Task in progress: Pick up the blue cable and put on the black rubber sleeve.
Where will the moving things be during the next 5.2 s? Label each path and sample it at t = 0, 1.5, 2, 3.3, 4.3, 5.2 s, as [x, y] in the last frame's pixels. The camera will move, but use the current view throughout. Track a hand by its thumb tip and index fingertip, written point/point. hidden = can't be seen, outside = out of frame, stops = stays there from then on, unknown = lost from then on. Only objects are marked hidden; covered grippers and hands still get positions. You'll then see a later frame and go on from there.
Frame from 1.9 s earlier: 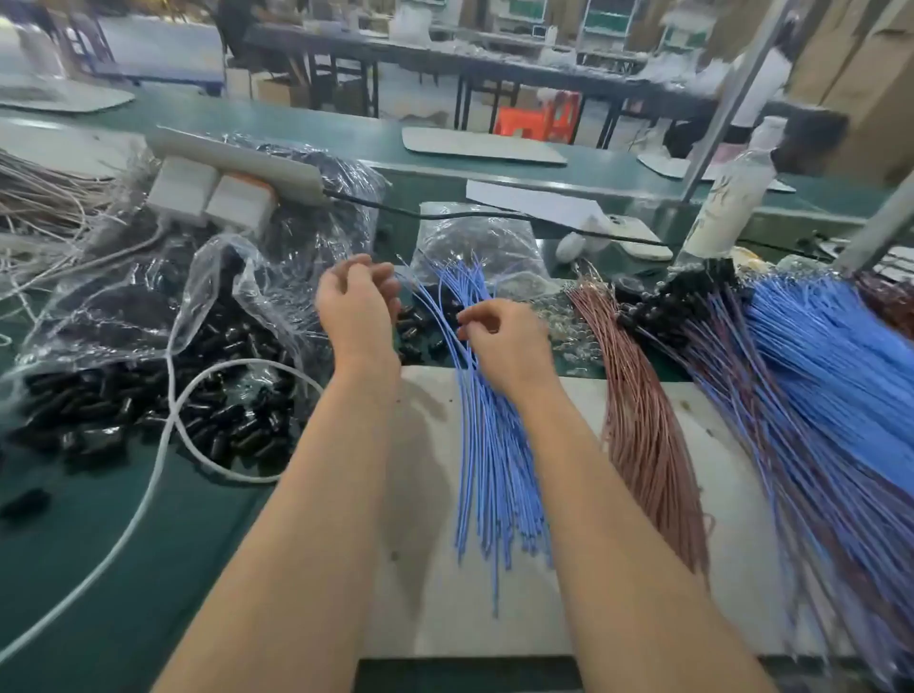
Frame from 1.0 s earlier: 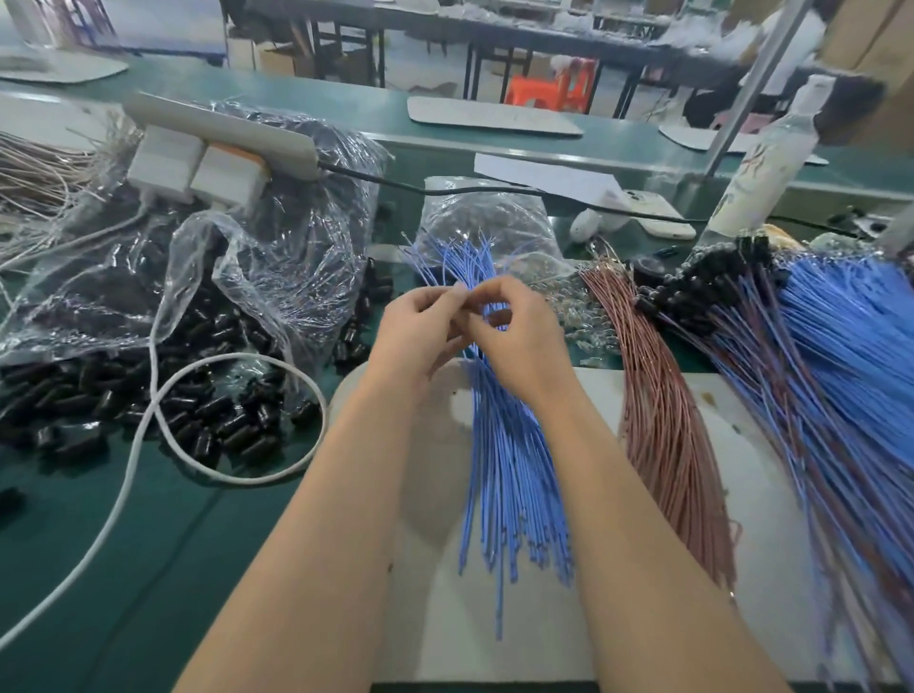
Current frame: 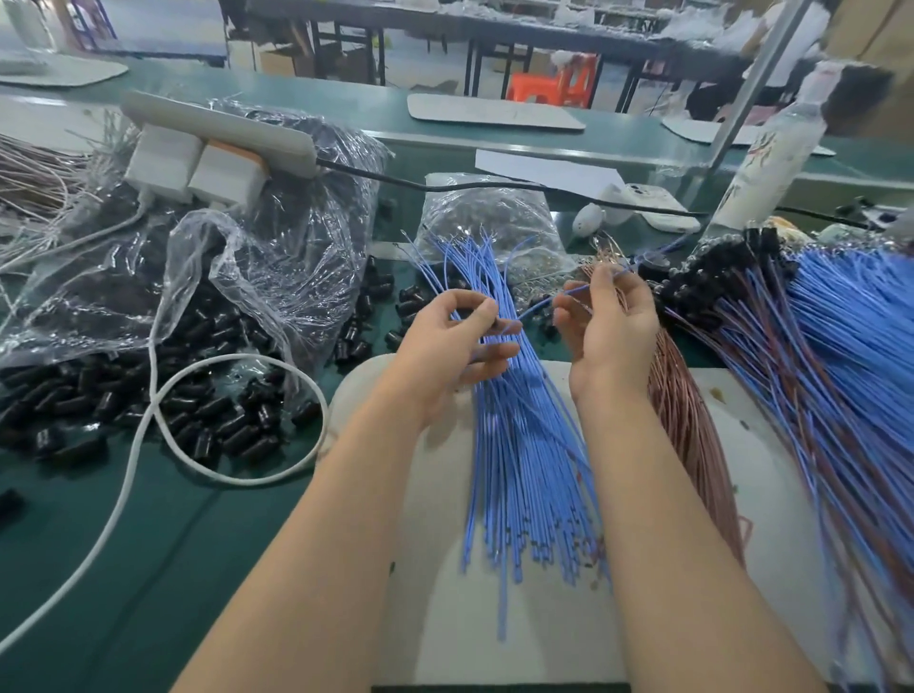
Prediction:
black rubber sleeve: [498, 327] [459, 307] [477, 314] hidden [462, 284] [453, 276]
blue cable: [628, 267] [688, 276] [698, 296] [482, 528] [511, 514] [506, 502]
left hand: [493, 300]/[490, 308] [455, 314]/[465, 293] [481, 320]/[483, 303] [459, 290]/[490, 284] [478, 289]/[472, 294] [462, 286]/[466, 288]
right hand: [599, 268]/[600, 271] [539, 283]/[533, 273] [543, 285]/[537, 274] [452, 285]/[440, 303] [482, 320]/[483, 325] [472, 331]/[472, 341]

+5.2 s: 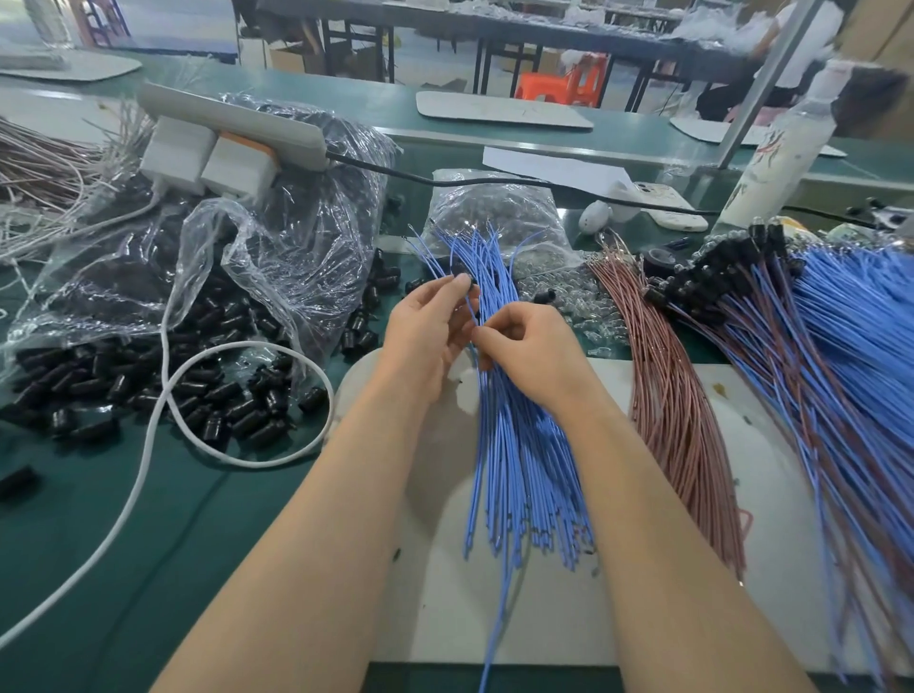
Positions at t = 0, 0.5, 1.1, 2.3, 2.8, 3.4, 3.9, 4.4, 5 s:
black rubber sleeve: [458, 269] [499, 282] [448, 265] [466, 258] [414, 254] [448, 266] [521, 303] [509, 305] [506, 309]
blue cable: [507, 493] [513, 491] [484, 480] [465, 472] [490, 467] [497, 478] [512, 498] [503, 498] [500, 510]
brown cable: hidden hidden hidden [563, 395] [675, 339] [687, 310] [711, 226] [714, 228] [708, 233]
left hand: [467, 279]/[472, 280] [501, 292]/[501, 290] [451, 274]/[464, 281] [462, 263]/[493, 263] [424, 260]/[448, 257] [453, 280]/[456, 276] [520, 311]/[525, 315] [509, 315]/[515, 307] [505, 316]/[509, 302]
right hand: [477, 323]/[476, 334] [502, 306]/[497, 305] [507, 294]/[508, 314] [490, 297]/[495, 305] [545, 282]/[535, 275] [586, 247]/[584, 240] [608, 256]/[606, 258] [603, 255]/[593, 259] [558, 261]/[551, 274]

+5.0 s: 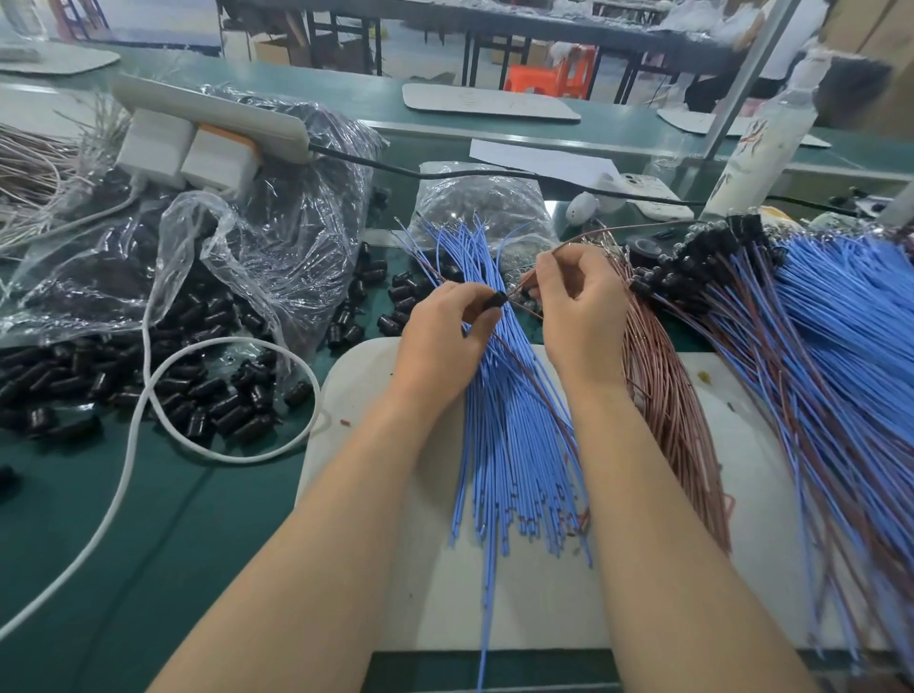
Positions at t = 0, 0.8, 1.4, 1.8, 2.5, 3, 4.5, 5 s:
black rubber sleeve: [494, 300] [495, 300] [496, 302] [500, 306] [532, 308] [514, 294] hidden [465, 261]
blue cable: [491, 500] [489, 499] [489, 493] [487, 495] [465, 489] [449, 479] hidden [446, 471]
brown cable: [693, 220] [695, 219] [698, 222] [696, 222] [638, 255] [620, 210] [451, 464] [465, 464]
left hand: [494, 307]/[497, 294] [493, 306]/[501, 300] [494, 307]/[500, 298] [499, 309]/[502, 295] [528, 318]/[533, 309] [509, 302]/[516, 297] unknown
right hand: [545, 251]/[538, 264] [550, 258]/[546, 269] [546, 262]/[540, 276] [548, 261]/[546, 278] [556, 229]/[530, 233] [526, 262]/[522, 274] [450, 307]/[458, 321] [462, 317]/[462, 331]

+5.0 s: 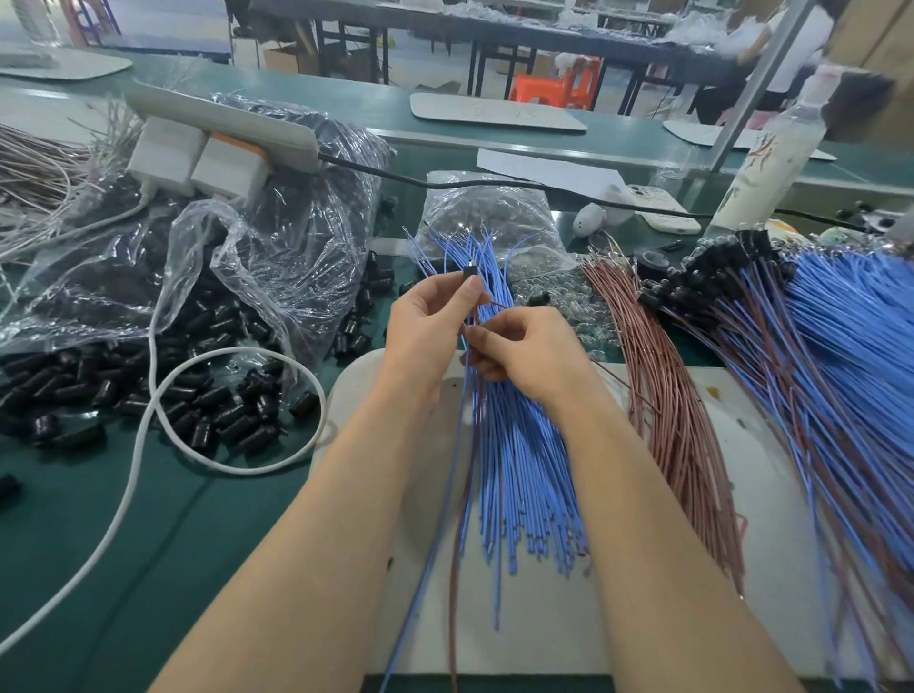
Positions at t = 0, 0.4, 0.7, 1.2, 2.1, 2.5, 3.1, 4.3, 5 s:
black rubber sleeve: [471, 273] [467, 268] [468, 271] [490, 294] [490, 293] [492, 293] [492, 286] [485, 299] [512, 316]
blue cable: [450, 486] [446, 484] [436, 484] [443, 475] [441, 469] [442, 468] [440, 463] [436, 468] [431, 465]
brown cable: [468, 479] [477, 480] [478, 479] [484, 488] [485, 490] [487, 491] [485, 493] [485, 497] [466, 501]
tiny clear bulb: hidden hidden hidden hidden [592, 280] [514, 282] hidden hidden [528, 311]
left hand: [472, 284]/[477, 286] [468, 284]/[472, 280] [468, 280]/[471, 274] [493, 306]/[502, 289] [492, 307]/[502, 289] [493, 307]/[503, 289] [481, 302]/[485, 300] [469, 295]/[477, 299] [505, 324]/[517, 317]
right hand: [467, 329]/[467, 343] [466, 339]/[461, 357] [457, 345]/[457, 365] [581, 330]/[578, 319] [591, 289]/[594, 275] [518, 287]/[510, 270] [486, 288]/[497, 286] [509, 288]/[496, 281] [532, 309]/[522, 300]

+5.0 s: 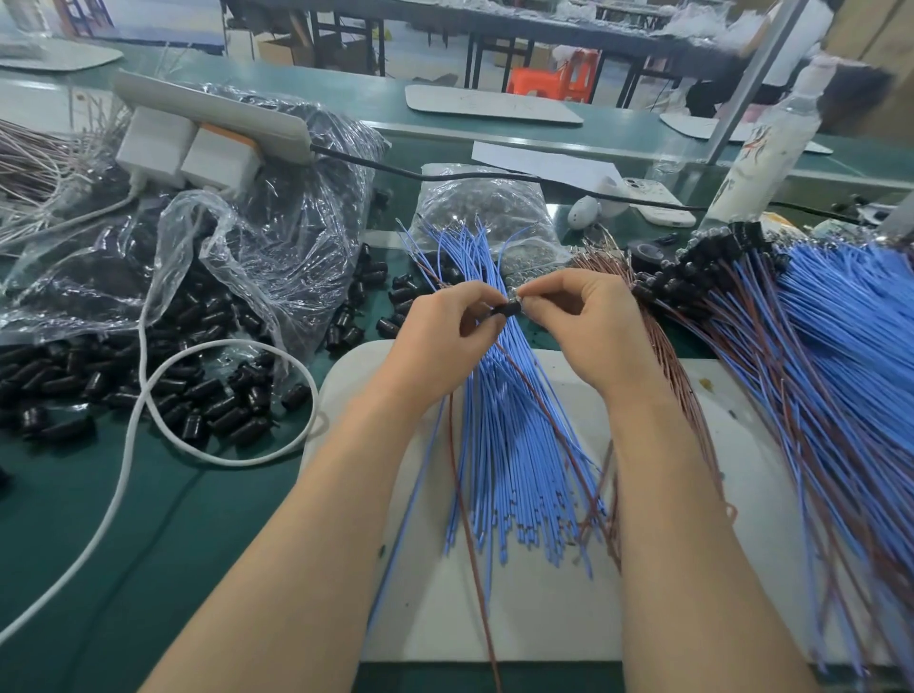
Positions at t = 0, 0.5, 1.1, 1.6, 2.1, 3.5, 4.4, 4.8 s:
black rubber sleeve: [506, 309] [479, 289] [483, 289] [496, 287] [479, 290] [496, 308] [491, 305] [473, 284]
blue cable: [424, 457] [426, 444] [424, 445] [410, 481] hidden [396, 473] [407, 460] [410, 446]
brown cable: [460, 493] [464, 487] [463, 487] [456, 488] [449, 490] [426, 502] [429, 499] [432, 489]
tiny clear bulb: [521, 303] [516, 282] [510, 284] [519, 292] [500, 294] [511, 303] [508, 299] [504, 282]
left hand: [498, 317]/[511, 310] [477, 306]/[481, 287] [479, 300]/[488, 285] [488, 310]/[493, 286] [468, 296]/[469, 299] [487, 317]/[496, 306] [483, 314]/[494, 301] [469, 297]/[478, 280]
right hand: [526, 301]/[515, 292] [524, 287]/[512, 269] [518, 265]/[519, 271] [491, 287]/[499, 286] [469, 291]/[483, 291] [515, 303]/[510, 295] [516, 297]/[508, 286] [506, 287]/[500, 272]

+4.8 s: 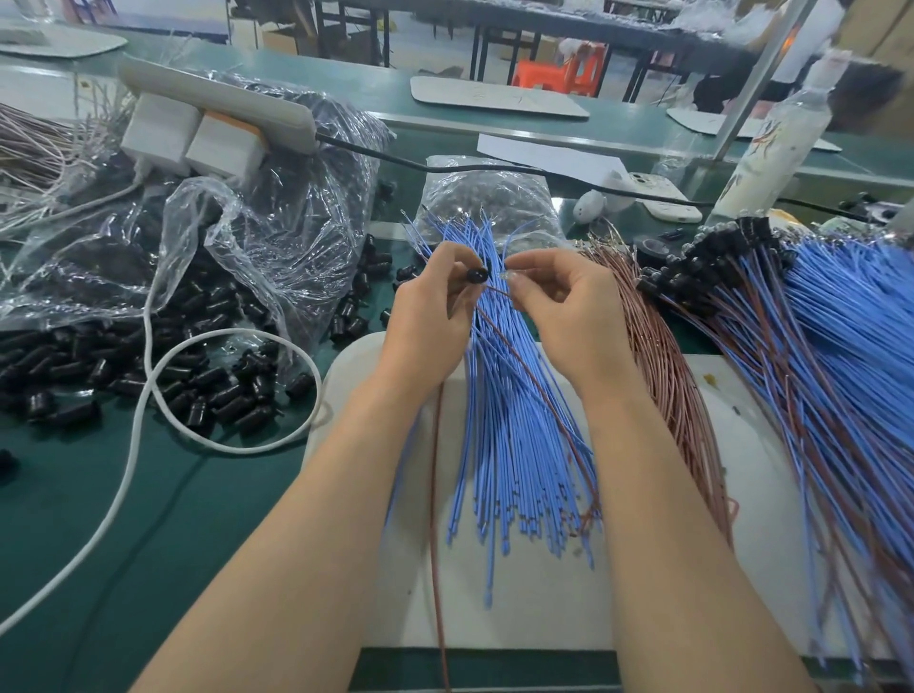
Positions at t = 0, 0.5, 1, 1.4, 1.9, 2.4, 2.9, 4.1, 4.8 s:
black rubber sleeve: [477, 274] [485, 275] [481, 283] [475, 282] [475, 284] [484, 292] [495, 302] [473, 273] [474, 275]
brown cable: [433, 479] [430, 476] [417, 483] [419, 479] [418, 481] [405, 489] [393, 508] [400, 505] [392, 527]
tiny clear bulb: [508, 273] [508, 271] [507, 268] [507, 266] [491, 281] [504, 289] [516, 297] hidden hidden
left hand: [473, 288]/[482, 270] [476, 290]/[492, 274] [465, 288]/[473, 289] [468, 290]/[469, 287] [468, 290]/[470, 292] [474, 290]/[477, 287] [492, 307]/[500, 296] [470, 281]/[473, 271] [471, 286]/[480, 269]
right hand: [510, 278]/[504, 263] [493, 280]/[493, 269] [471, 285]/[486, 281] [513, 269]/[503, 261] [498, 277]/[494, 271] [507, 279]/[501, 282] [526, 290]/[522, 287] [521, 287]/[521, 278] [510, 274]/[500, 251]

